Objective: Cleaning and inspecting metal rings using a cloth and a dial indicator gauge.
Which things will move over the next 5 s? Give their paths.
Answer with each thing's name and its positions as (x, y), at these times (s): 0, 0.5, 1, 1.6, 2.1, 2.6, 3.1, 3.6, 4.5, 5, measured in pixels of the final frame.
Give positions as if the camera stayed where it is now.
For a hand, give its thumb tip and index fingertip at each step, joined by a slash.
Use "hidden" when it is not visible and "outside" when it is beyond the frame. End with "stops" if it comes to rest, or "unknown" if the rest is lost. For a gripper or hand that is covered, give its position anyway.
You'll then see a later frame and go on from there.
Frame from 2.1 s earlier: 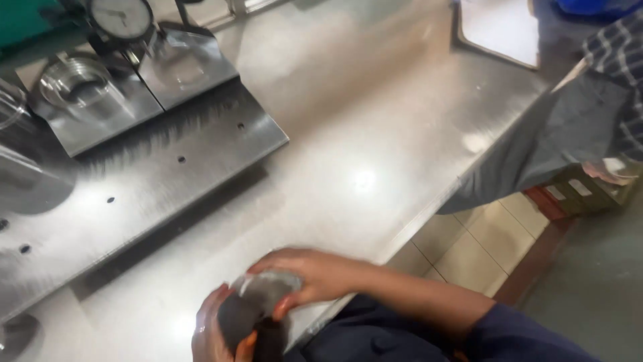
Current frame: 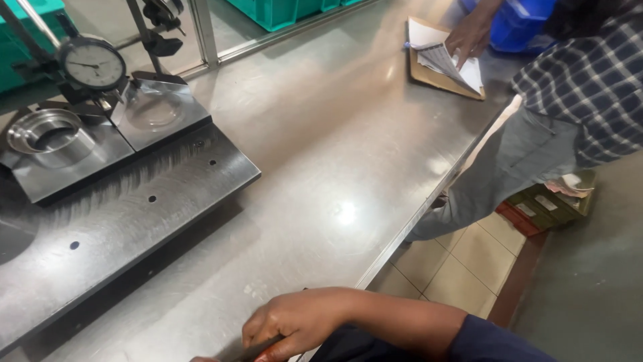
dark grey cloth: (256, 351) (234, 359) (236, 355) (211, 335) (226, 335) (227, 350) (232, 344) (221, 353) (237, 361) (212, 352)
polished steel ring: hidden (194, 359) outside outside outside outside outside outside outside outside
right hand: outside/(270, 356) outside outside (229, 339)/(202, 333) (244, 338)/(217, 327) (235, 346)/(218, 342) (237, 340)/(219, 334) (223, 356)/(206, 342) (234, 331)/(234, 350) (249, 278)/(237, 281)

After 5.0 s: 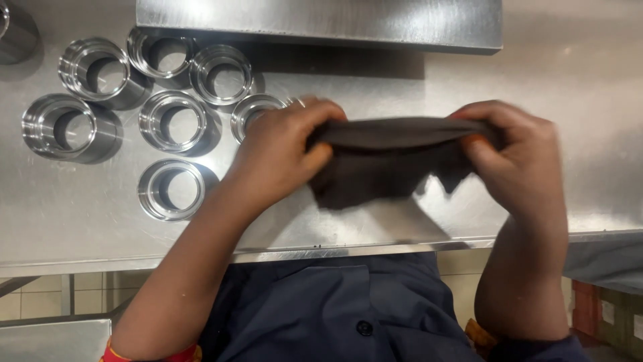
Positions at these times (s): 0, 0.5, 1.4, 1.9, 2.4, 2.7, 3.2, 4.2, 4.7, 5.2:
dark grey cloth: (392, 159) (398, 154) (337, 215) (513, 171) (364, 150) (401, 170) (407, 158) (352, 177) outside outside
polished steel ring: (257, 119) (257, 119) (257, 119) (287, 144) (376, 191) (364, 197) (331, 160) (331, 150) outside hidden
polished steel ring: (174, 190) (174, 190) (174, 190) (174, 190) (174, 190) (174, 190) (174, 190) (174, 190) (171, 160) (243, 199)
left hand: (325, 145)/(339, 121) (322, 224)/(315, 220) (333, 201)/(341, 176) (324, 179)/(297, 128) (376, 220)/(376, 197) (360, 222)/(360, 207) (345, 199)/(335, 119) (293, 127)/(327, 116) (234, 153)/(200, 137) (254, 219)/(247, 194)
right hand: (471, 129)/(457, 122) (472, 159)/(471, 134) (391, 234)/(388, 228) (488, 189)/(479, 146) (344, 174)/(341, 163) (360, 167)/(379, 129) (385, 170)/(382, 139) (322, 230)/(330, 176) outside outside

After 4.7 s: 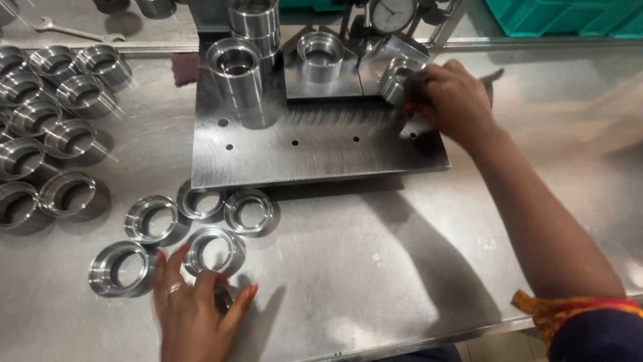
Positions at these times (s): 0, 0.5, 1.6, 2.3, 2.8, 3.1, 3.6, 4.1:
dark grey cloth: (427, 99) (401, 60) (348, 287) (365, 243) (376, 234) (398, 264) (372, 256) (410, 222)
polished steel ring: (402, 80) hidden (395, 215) stops
polished steel ring: (216, 297) (268, 325) (343, 247) (365, 265) (334, 245) (331, 250) (334, 263) (371, 198)
left hand: (264, 284)/(234, 272) (279, 344)/(270, 318) (363, 286)/(365, 242) (370, 295)/(366, 278) (330, 263)/(345, 216) (318, 257)/(343, 221) (306, 231)/(330, 231) (318, 238)/(316, 217)
right hand: (417, 110)/(424, 98) (385, 68)/(409, 58) (335, 291)/(337, 280) (345, 255)/(342, 237) (363, 243)/(376, 214) (357, 277)/(368, 249) (350, 284)/(353, 252) (386, 227)/(392, 203)

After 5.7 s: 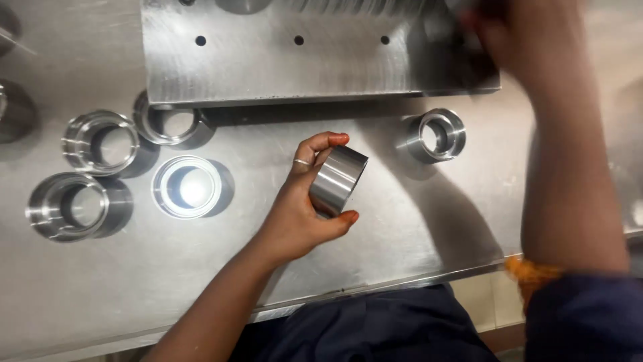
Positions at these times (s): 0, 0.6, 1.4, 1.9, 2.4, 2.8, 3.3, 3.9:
dark grey cloth: hidden (363, 209) (406, 186) (361, 222) (340, 210) (361, 221) (407, 226) (411, 224)
polished steel ring: (339, 181) (354, 195) (378, 216) (334, 165) (313, 166) (330, 180) (382, 160) (394, 154)
left hand: (356, 214)/(356, 153) (386, 215)/(377, 185) (391, 237)/(392, 208) (280, 163)/(341, 140) (262, 151)/(308, 130) (277, 158)/(328, 141) (347, 194)/(341, 129) (350, 209)/(347, 129)

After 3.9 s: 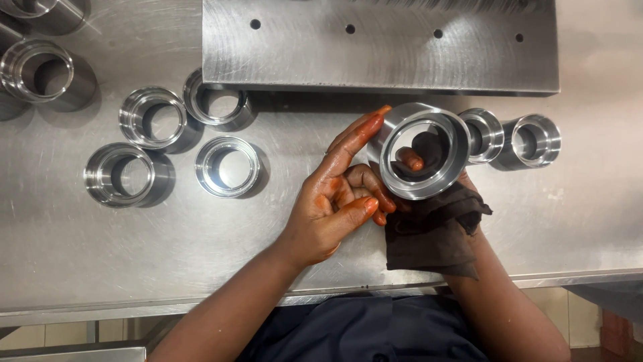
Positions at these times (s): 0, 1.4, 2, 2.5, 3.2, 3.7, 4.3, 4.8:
dark grey cloth: (432, 226) (492, 167) (452, 172) (433, 191) (435, 194) (433, 174) (411, 188) outside
polished steel ring: (422, 151) outside stops
polished steel ring: (229, 167) (240, 170) (411, 199) (398, 161) (392, 158) (388, 178) (387, 162) outside
left hand: (373, 204)/(376, 122) (281, 186)/(250, 178) (418, 220)/(428, 191) (412, 210)/(421, 134) (364, 148)/(387, 121) (338, 135)/(387, 131) (338, 145)/(385, 115) (379, 153)/(378, 125)
right hand: (435, 156)/(399, 168) (476, 149)/(482, 116) (393, 167)/(423, 144) (430, 166)/(429, 142) (430, 182)/(435, 152) (396, 207)/(411, 174) (397, 191)/(404, 171) outside

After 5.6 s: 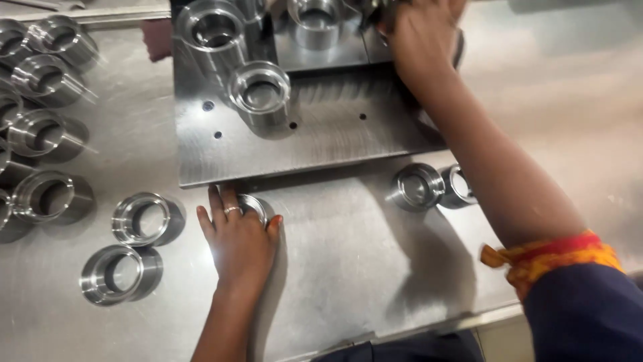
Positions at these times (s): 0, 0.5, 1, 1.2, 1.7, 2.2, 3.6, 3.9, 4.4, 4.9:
dark grey cloth: (392, 22) (406, 19) (395, 14) (394, 11) (401, 30) (508, 178) (444, 191) (409, 215) (346, 300) (357, 212)
polished steel ring: (380, 10) (399, 10) (395, 7) (393, 2) (398, 13) (498, 134) (490, 143) stops
polished steel ring: (248, 212) (253, 211) (252, 207) (250, 209) (250, 208) (271, 210) (305, 228) (313, 224) (337, 248) (340, 252)
left hand: (277, 223)/(252, 224) (280, 220)/(254, 218) (281, 220)/(256, 215) (280, 221)/(255, 211) (280, 218)/(253, 212) (295, 221)/(269, 213) (336, 257)/(318, 196) (341, 257)/(323, 195) (351, 278)/(347, 257) (350, 282)/(351, 255)
right hand: (392, 28)/(402, 20) (393, 37)/(410, 19) (386, 25)/(402, 15) (380, 25)/(403, 15) (391, 46)/(411, 32) (504, 149)/(511, 139) (416, 188)/(449, 180) (379, 229)/(374, 216) (317, 239)/(314, 234) (324, 235)/(326, 220)

